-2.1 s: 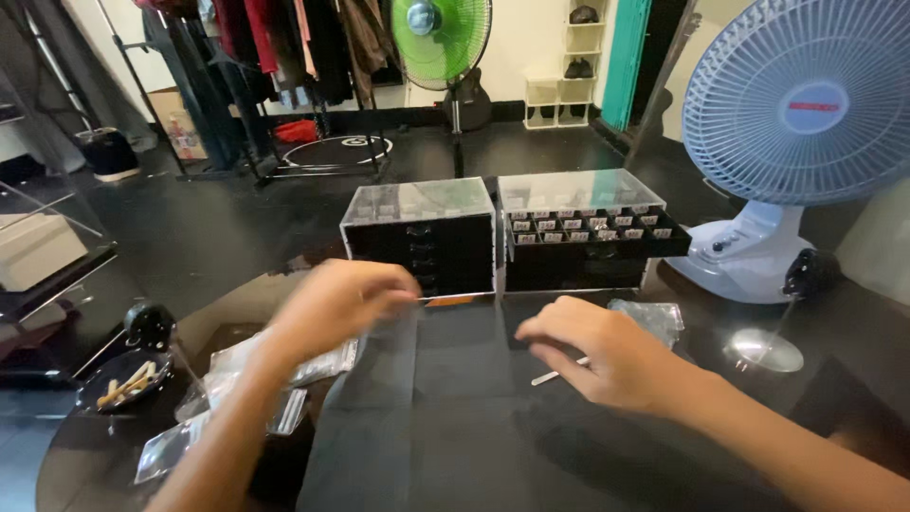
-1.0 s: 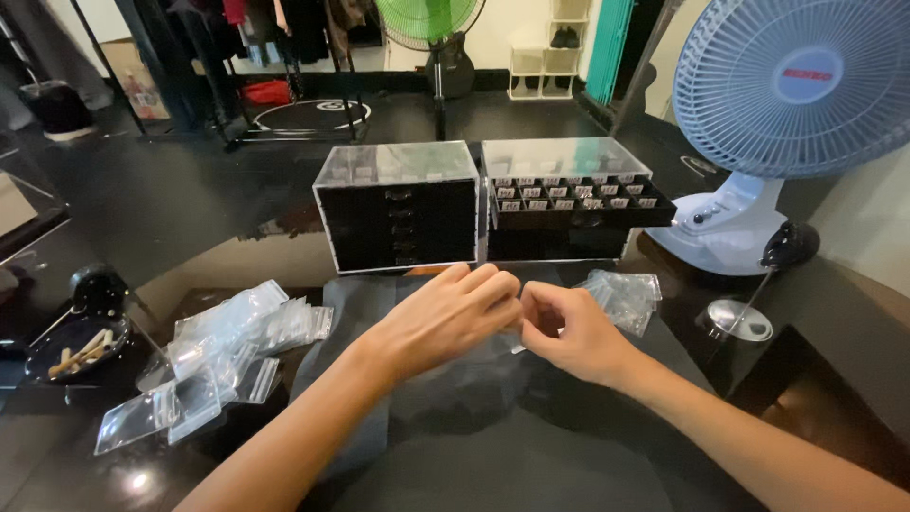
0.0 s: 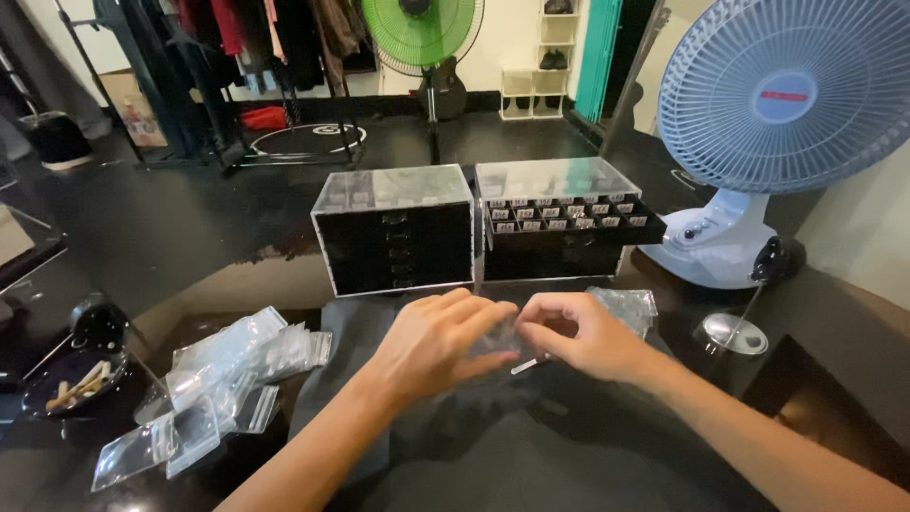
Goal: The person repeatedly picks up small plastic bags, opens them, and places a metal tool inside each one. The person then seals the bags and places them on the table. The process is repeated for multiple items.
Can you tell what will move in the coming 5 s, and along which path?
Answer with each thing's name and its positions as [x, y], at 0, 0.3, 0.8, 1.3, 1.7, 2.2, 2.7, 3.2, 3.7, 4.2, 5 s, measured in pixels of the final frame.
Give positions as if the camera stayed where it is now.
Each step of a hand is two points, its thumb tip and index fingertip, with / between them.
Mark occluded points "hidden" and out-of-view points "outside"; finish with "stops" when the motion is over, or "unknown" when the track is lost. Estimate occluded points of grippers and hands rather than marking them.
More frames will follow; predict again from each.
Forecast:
metal tweezers: [530, 364] [532, 360] [583, 264] [632, 170] [632, 181] [618, 194] [589, 209] [556, 271] [528, 370] stops
small clear zip bag: [500, 333] [456, 309] [455, 308] [463, 321] [469, 322] [470, 324] [472, 317] [479, 324] [495, 320] [499, 322] [495, 309]
left hand: [507, 357]/[512, 313] [468, 320]/[469, 281] [470, 321]/[463, 285] [479, 338]/[471, 301] [486, 339]/[476, 301] [486, 339]/[477, 302] [487, 333]/[481, 293] [489, 314]/[479, 302] [493, 305]/[488, 298] [496, 316]/[494, 313] [487, 303]/[485, 303]
right hand: [522, 331]/[520, 338] [552, 357]/[551, 351] [582, 264]/[570, 264] [612, 182]/[621, 179] [616, 188]/[623, 187] [609, 195]/[617, 196] [576, 211]/[581, 207] [541, 256]/[532, 256] [503, 306]/[498, 307] [504, 315]/[504, 316] [506, 306]/[503, 307]

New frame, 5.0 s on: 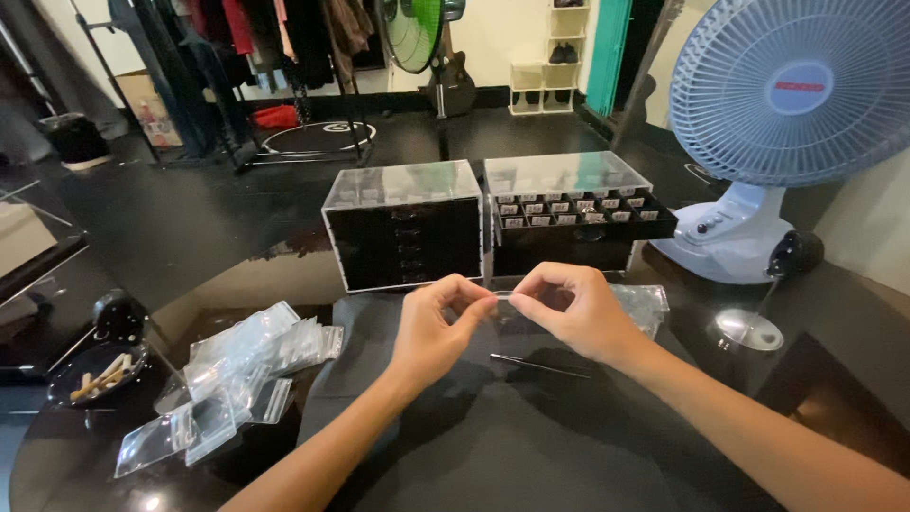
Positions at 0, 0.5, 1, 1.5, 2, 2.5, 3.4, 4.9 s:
metal tweezers: [540, 366] [540, 366] [540, 366] [540, 366] [540, 366] [540, 366] [540, 366] [509, 366]
small clear zip bag: [503, 306] [502, 311] [592, 300] hidden hidden hidden hidden hidden
small clear zip bag: hidden hidden hidden [276, 312] [495, 327] [505, 316] [500, 317] [454, 300]
left hand: [496, 299]/[494, 299] [494, 320]/[494, 310] [339, 284]/[328, 284] [286, 308]/[282, 298] [504, 313]/[500, 290] [505, 317]/[512, 313] [498, 336]/[507, 297] [474, 308]/[467, 276]
right hand: [515, 302]/[511, 304] [520, 300]/[515, 302] [587, 286]/[591, 288] [554, 318]/[550, 294] [504, 314]/[495, 315] [508, 315]/[508, 316] [515, 314]/[512, 310] [527, 368]/[528, 366]

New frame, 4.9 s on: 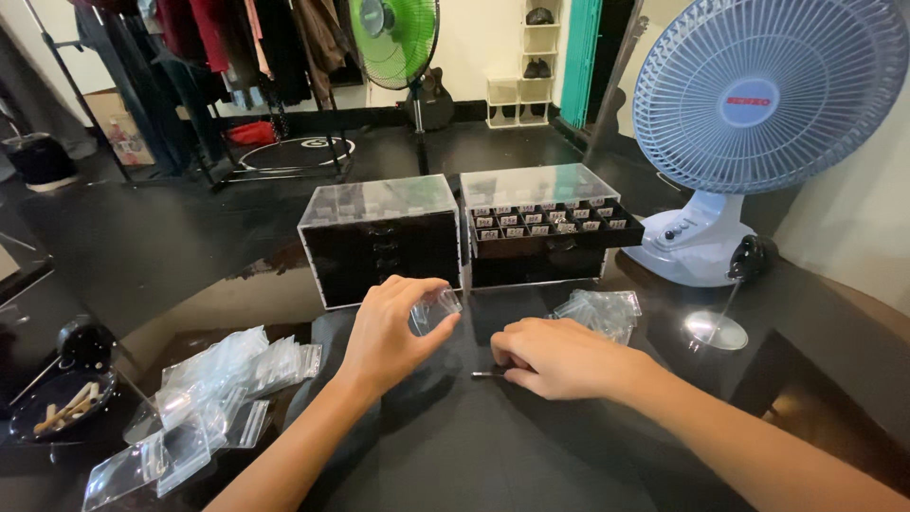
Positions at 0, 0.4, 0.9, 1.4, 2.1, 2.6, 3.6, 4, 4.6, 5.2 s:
metal tweezers: [492, 374] [539, 297] [607, 186] [608, 191] [523, 260] [499, 354] [531, 381] stops
small clear zip bag: [435, 310] [440, 312] [458, 326] [463, 330] [485, 316] [450, 303] [485, 333] [483, 321] [488, 333] [574, 311]
left hand: [455, 317]/[447, 286] [459, 319]/[452, 288] [477, 331]/[470, 308] [483, 337]/[474, 311] [499, 333]/[487, 301] [465, 309]/[440, 299] [488, 327]/[481, 331] [477, 322]/[474, 326] [489, 326]/[486, 332] [313, 303]/[306, 309]
right hand: [509, 374]/[510, 373] [573, 224]/[554, 214] [598, 199]/[599, 196] [606, 192]/[610, 191] [523, 261]/[525, 250] [520, 363]/[515, 363] [491, 328]/[489, 335] [496, 318]/[493, 328] [497, 330]/[496, 339] [589, 305]/[578, 300]

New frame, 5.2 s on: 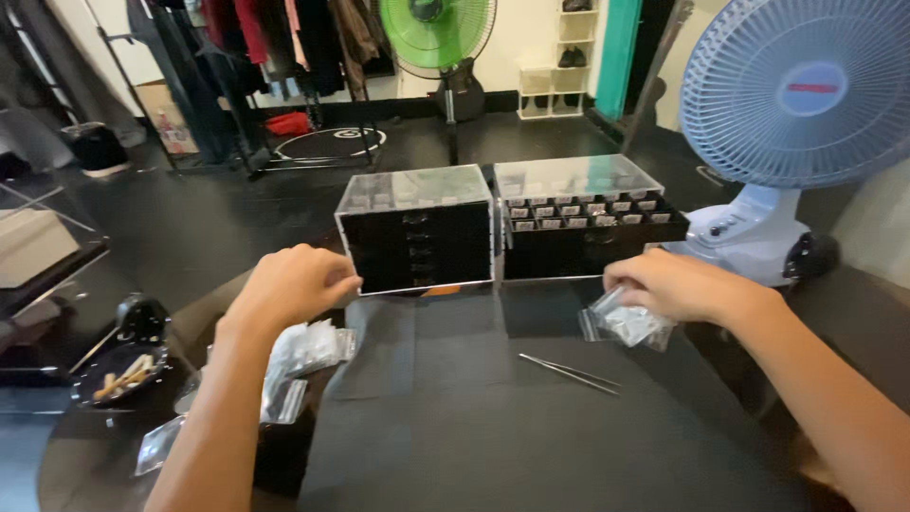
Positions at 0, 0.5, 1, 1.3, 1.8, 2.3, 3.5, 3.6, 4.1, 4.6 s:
metal tweezers: [569, 373] [569, 373] [569, 373] [569, 373] [569, 373] [569, 373] [569, 373] [569, 373] [569, 373] [536, 358]
small clear zip bag: hidden hidden hidden hidden hidden [400, 290] [527, 335] [521, 339] [532, 335] [496, 318]
left hand: [351, 286]/[344, 292] [293, 338]/[291, 307] [273, 329]/[265, 303] [263, 334]/[266, 303] [267, 336]/[265, 314] [401, 263]/[412, 245] [523, 321]/[530, 316] [523, 321]/[527, 319] [527, 337]/[525, 327] [505, 330]/[513, 299]
right hand: [627, 298]/[616, 293] [564, 324]/[565, 317] [569, 320]/[579, 325] [567, 320]/[575, 326] [566, 322]/[566, 324] [538, 314]/[532, 317] [536, 325]/[519, 323] [536, 321]/[525, 324] [537, 318]/[529, 317] [548, 360]/[547, 348]

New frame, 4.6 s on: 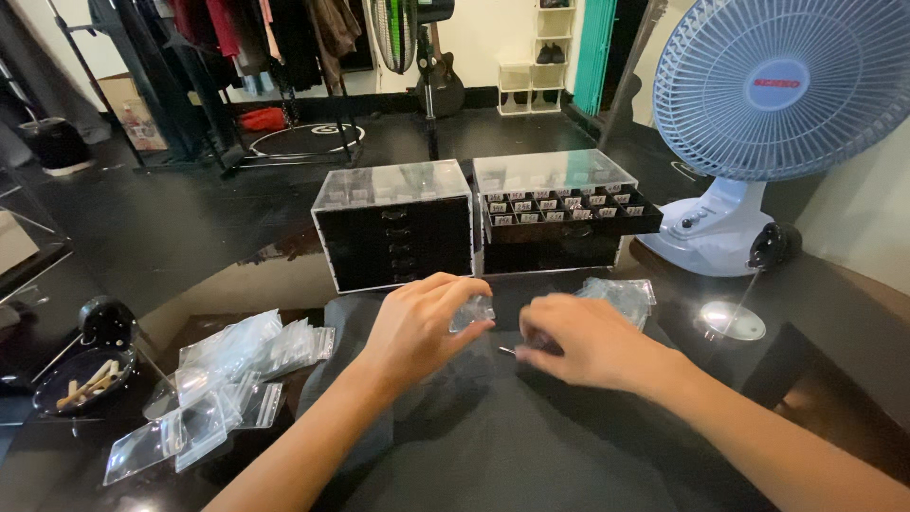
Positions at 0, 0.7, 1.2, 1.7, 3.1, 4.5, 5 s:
metal tweezers: [512, 351] [616, 199] [624, 194] [616, 197] [623, 195] [528, 279] hidden
small clear zip bag: [472, 313] [455, 309] [463, 317] [471, 324] [473, 329] [489, 303] [474, 323]
left hand: [481, 324]/[488, 293] [466, 322]/[461, 291] [473, 333]/[473, 301] [485, 341]/[483, 307] [485, 344]/[484, 311] [504, 321]/[487, 279] [499, 320]/[488, 305]
right hand: [525, 353]/[523, 341] [624, 190]/[641, 171] [618, 192]/[633, 192] [624, 195]/[642, 198] [630, 189]/[647, 193] [541, 266]/[556, 269] [535, 328]/[529, 328]

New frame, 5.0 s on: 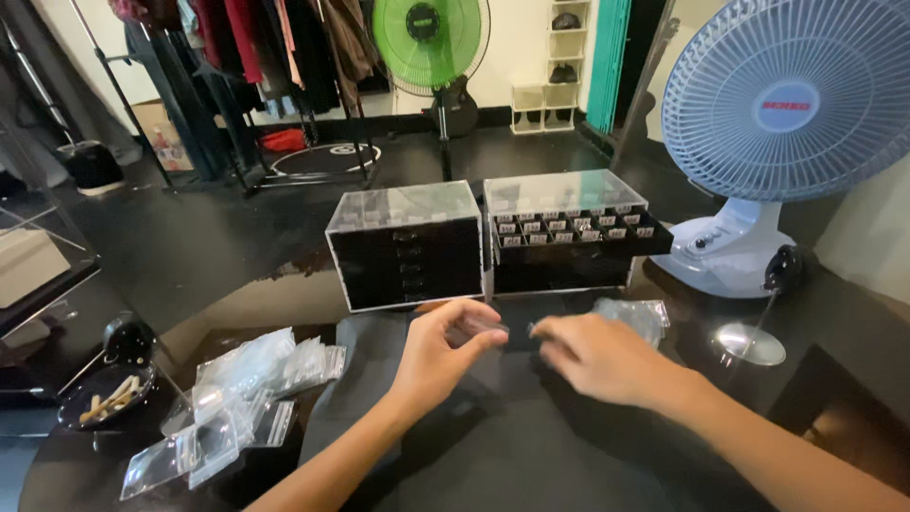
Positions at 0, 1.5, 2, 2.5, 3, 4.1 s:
small clear zip bag: [486, 341] [519, 372] [531, 338] [598, 308] hidden hidden
small clear zip bag: hidden hidden hidden hidden [271, 338] [504, 339]
left hand: [511, 338]/[501, 323] [512, 338]/[511, 351] [513, 348]/[511, 345] [294, 312]/[293, 305] [275, 350]/[269, 326] [500, 326]/[507, 315]
right hand: [548, 346]/[542, 347] [520, 338]/[532, 348] [534, 317]/[535, 322] [592, 311]/[590, 286] [571, 326]/[564, 299] [511, 357]/[500, 347]

